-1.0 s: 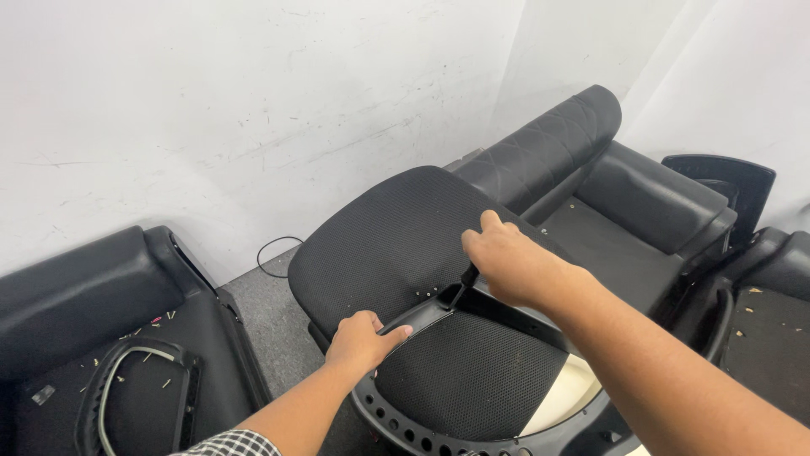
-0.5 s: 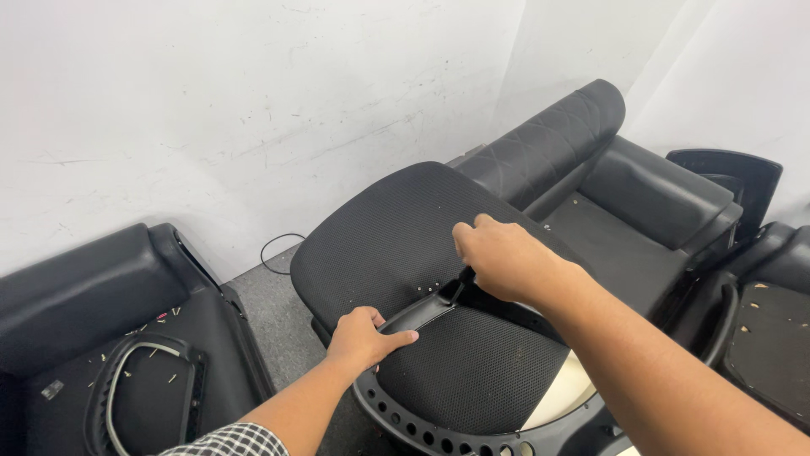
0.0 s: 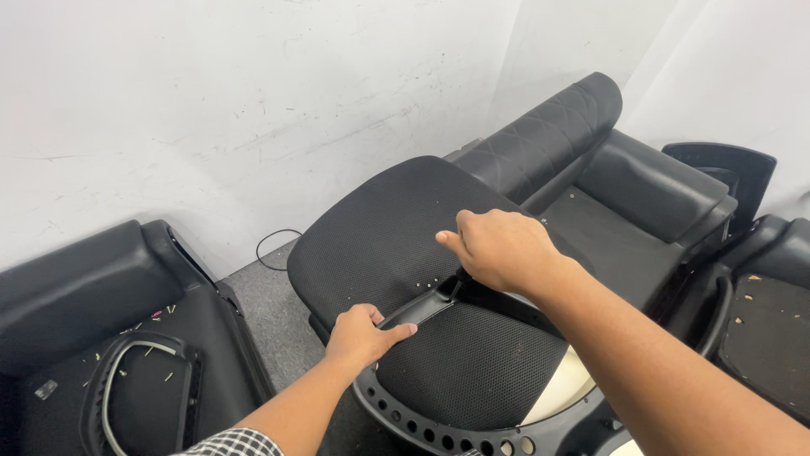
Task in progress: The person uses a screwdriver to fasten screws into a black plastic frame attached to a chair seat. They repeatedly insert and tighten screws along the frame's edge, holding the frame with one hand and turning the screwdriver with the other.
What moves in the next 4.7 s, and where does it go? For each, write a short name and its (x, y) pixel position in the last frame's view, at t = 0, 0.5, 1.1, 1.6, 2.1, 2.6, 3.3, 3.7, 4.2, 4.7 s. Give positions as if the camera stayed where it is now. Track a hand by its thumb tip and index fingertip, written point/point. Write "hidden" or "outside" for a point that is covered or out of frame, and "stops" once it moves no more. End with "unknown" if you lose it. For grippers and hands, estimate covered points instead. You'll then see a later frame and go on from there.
black-handled screwdriver: (462, 272) (465, 265) (477, 269) (468, 265) (469, 260) (477, 268) (464, 267) (447, 261) (424, 233) (417, 222)
black plastic frame with holes: (421, 310) (422, 309) (424, 308) (424, 308) (422, 307) (424, 307) (419, 308) (408, 309) (381, 289) (375, 271)
left hand: (413, 330)/(379, 327) (413, 326)/(381, 333) (413, 327)/(379, 326) (415, 330)/(382, 330) (409, 327)/(380, 333) (409, 325)/(381, 334) (405, 325)/(379, 331) (393, 317)/(377, 343) (368, 301)/(364, 328) (361, 280)/(354, 316)
right hand: (443, 236)/(476, 246) (489, 259)/(472, 252) (470, 244)/(489, 254) (454, 251)/(478, 250) (474, 244)/(473, 242) (474, 243)/(506, 261) (456, 243)/(472, 242) (444, 243)/(449, 240) (420, 215)/(429, 211) (408, 202)/(430, 206)

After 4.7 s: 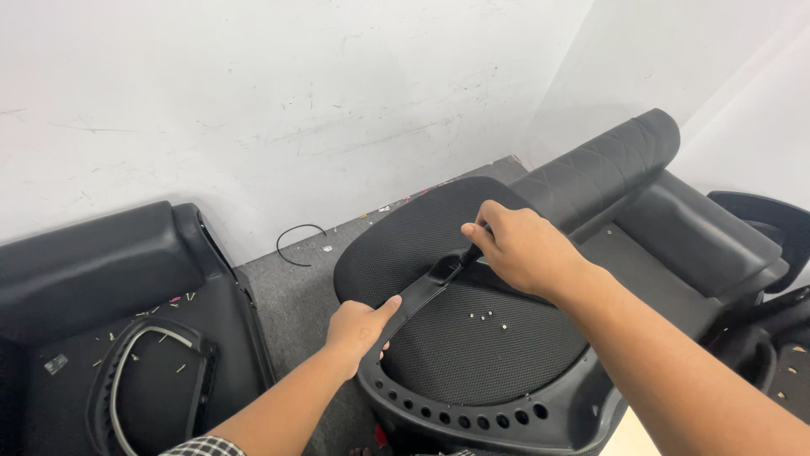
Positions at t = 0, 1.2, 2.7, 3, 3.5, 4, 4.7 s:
black-handled screwdriver: (475, 251) (451, 234) (455, 245) (452, 245) (458, 232) (465, 254) (465, 247)
black plastic frame with holes: (419, 294) (408, 283) (416, 308) (416, 308) (416, 308) (422, 299) (407, 306)
left hand: (399, 300)/(387, 337) (390, 339)/(399, 279) (464, 260)/(450, 258) (478, 268)/(460, 236) (470, 245)/(467, 231) (419, 329)/(401, 289) (428, 298)/(420, 298)
right hand: (469, 229)/(489, 235) (440, 205)/(466, 209) (455, 244)/(445, 225) (460, 228)/(452, 207) (466, 220)/(458, 202) (461, 227)/(476, 227) (472, 231)/(465, 213)

